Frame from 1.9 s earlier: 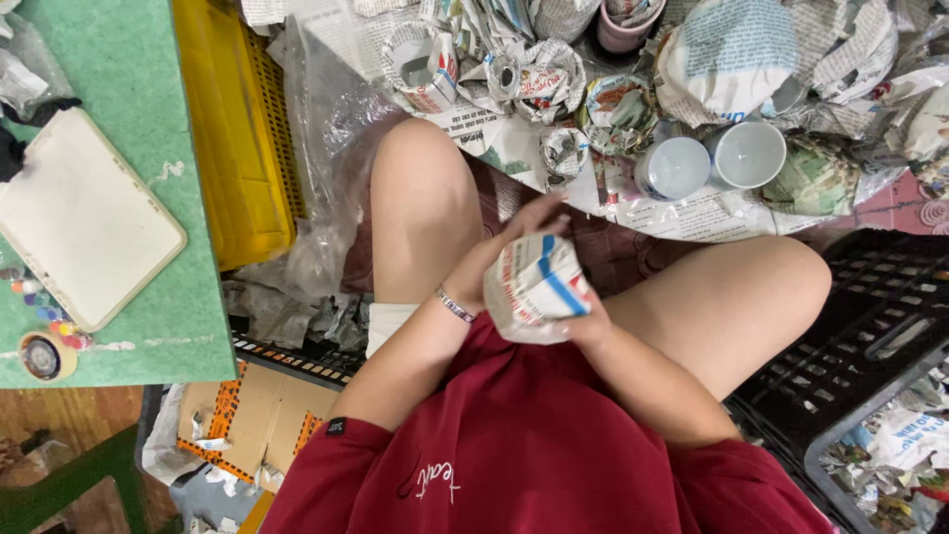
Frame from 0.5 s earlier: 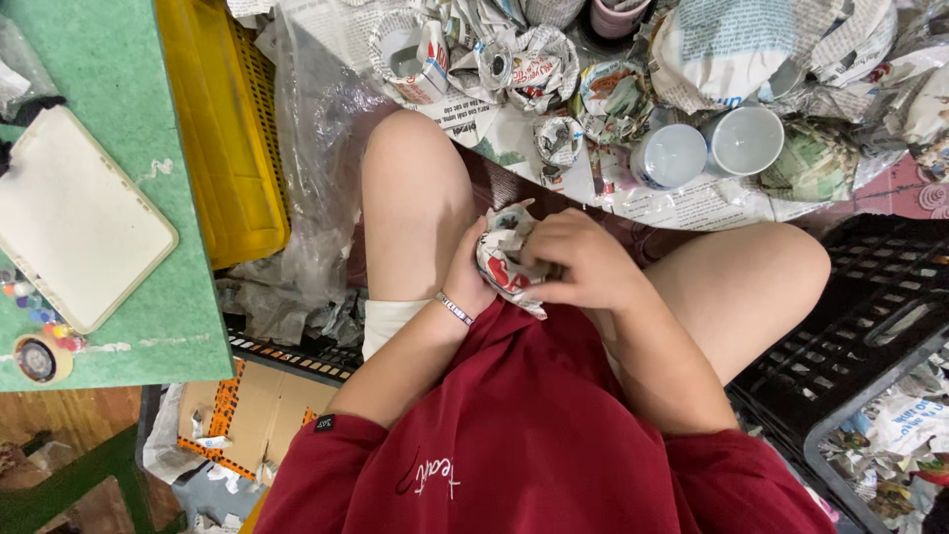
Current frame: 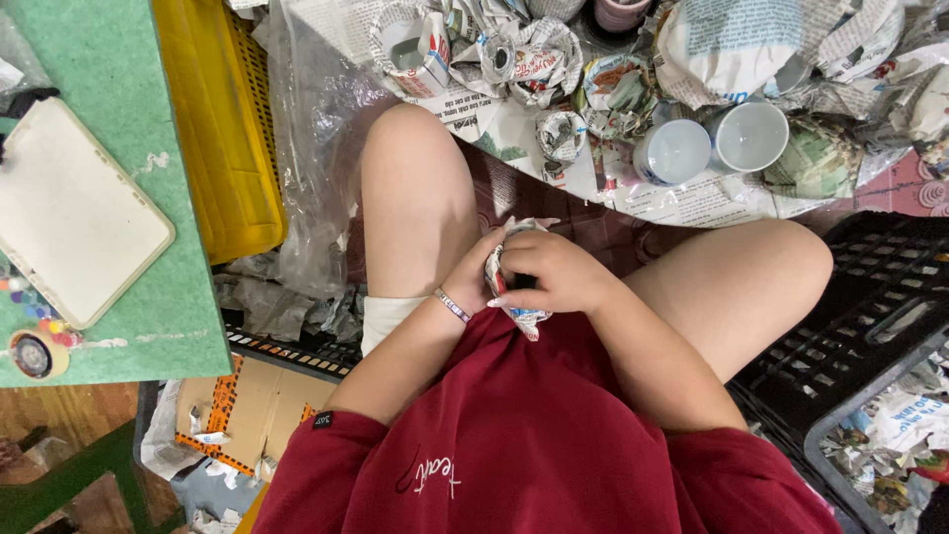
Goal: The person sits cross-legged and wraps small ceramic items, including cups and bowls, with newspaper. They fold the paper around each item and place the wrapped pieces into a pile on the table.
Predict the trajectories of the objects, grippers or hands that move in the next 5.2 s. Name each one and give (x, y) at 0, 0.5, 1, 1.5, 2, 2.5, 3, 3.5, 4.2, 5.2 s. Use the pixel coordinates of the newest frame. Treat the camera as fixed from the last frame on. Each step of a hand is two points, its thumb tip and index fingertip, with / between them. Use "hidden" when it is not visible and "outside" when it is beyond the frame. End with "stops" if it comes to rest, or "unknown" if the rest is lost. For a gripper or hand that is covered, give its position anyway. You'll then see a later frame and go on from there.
cup wrapped in newspaper with blue stripe and red print: (516, 273) (508, 259) (517, 247) (542, 269) (552, 258) (537, 253) (529, 262) (539, 265) (538, 276) (559, 232)
left hand: (501, 231)/(534, 231) (481, 228)/(523, 217) (489, 227)/(518, 211) (497, 226)/(521, 238) (514, 215)/(517, 236) (498, 209)/(508, 242) (501, 207)/(512, 238) (523, 217)/(527, 248) (522, 219)/(544, 220) (514, 201)/(530, 209)
right hand: (503, 307)/(510, 281) (532, 302)/(525, 258) (535, 272)/(534, 266) (586, 215)/(569, 249) (611, 197)/(584, 216) (573, 195)/(565, 220) (553, 219)/(556, 247) (557, 219)/(567, 249) (554, 256)/(526, 253) (606, 212)/(572, 197)

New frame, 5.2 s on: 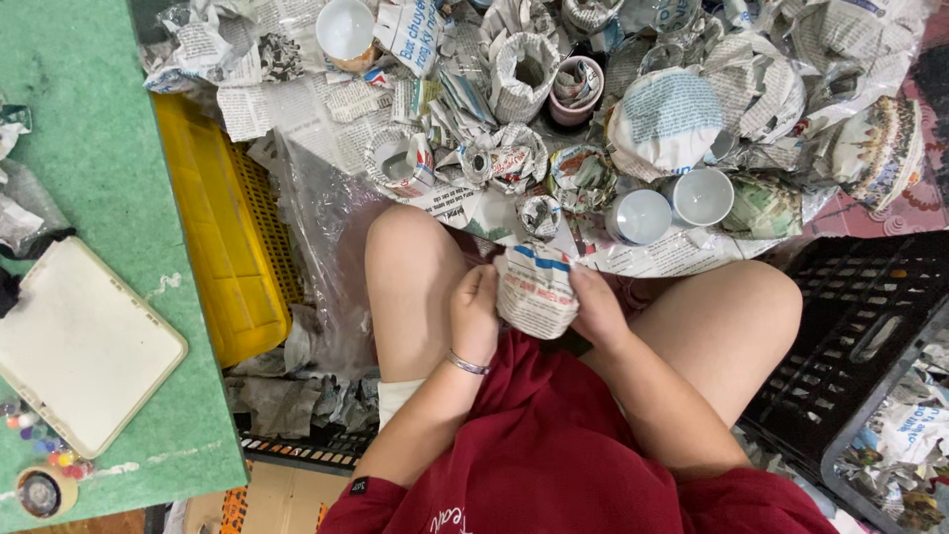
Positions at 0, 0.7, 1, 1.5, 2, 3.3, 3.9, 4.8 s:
cup wrapped in newspaper with blue stripe and red print: (537, 291) (522, 291) (523, 311) (511, 319) (271, 177) (337, 146) stops
left hand: (492, 270)/(507, 274) (472, 258)/(498, 249) (480, 271)/(499, 263) (468, 286)/(486, 286) (228, 166)/(244, 165) (305, 109)/(297, 115) (394, 100)/(407, 76) (513, 243)/(503, 244)
right hand: (575, 267)/(543, 258) (563, 276)/(535, 263) (550, 300)/(532, 296) (560, 289)/(523, 283) (557, 251)/(532, 261) (532, 264)/(519, 269) (505, 289)/(503, 287) (554, 291)/(570, 233)

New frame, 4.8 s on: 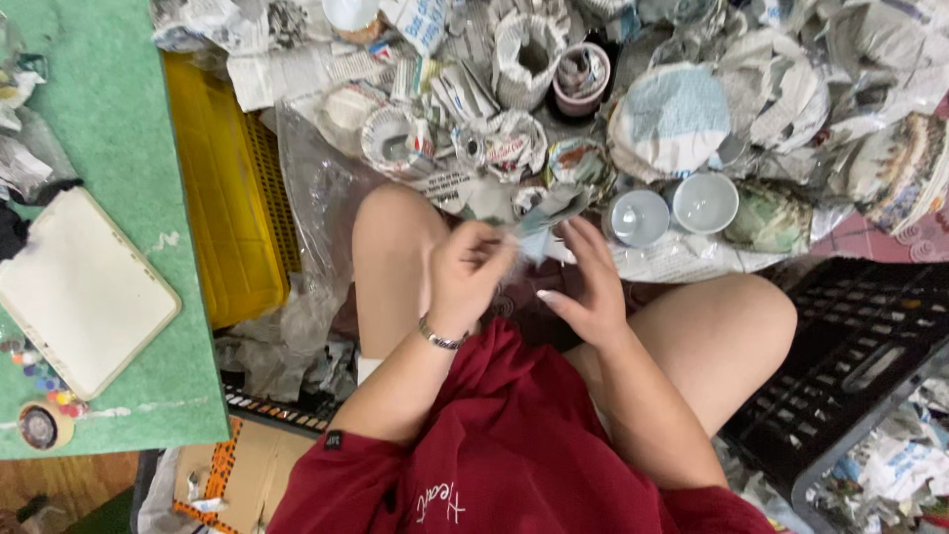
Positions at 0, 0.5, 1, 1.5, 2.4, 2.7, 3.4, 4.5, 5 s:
newspaper sheet with blue headline: (531, 225) (522, 253) (514, 258) (447, 270) (419, 275) (422, 265) (412, 285) (407, 283) (401, 281)
small blue-and-white scrap: hidden hidden hidden hidden hidden hidden hidden (626, 255) (726, 198)
left hand: (509, 236)/(499, 236) (492, 261)/(492, 266) (451, 275)/(461, 277) (337, 285)/(341, 284) (410, 287)/(347, 251) (441, 298)/(405, 249) (418, 315)/(442, 289) (451, 330)/(440, 282) (441, 307)/(414, 257)
right hand: (546, 289)/(568, 232) (555, 271)/(551, 262) (585, 232)/(587, 228) (565, 234)/(569, 224) (489, 320)/(488, 305) (490, 334)/(480, 321) (473, 323)/(457, 295) (614, 257)/(626, 236) (710, 189)/(714, 168)

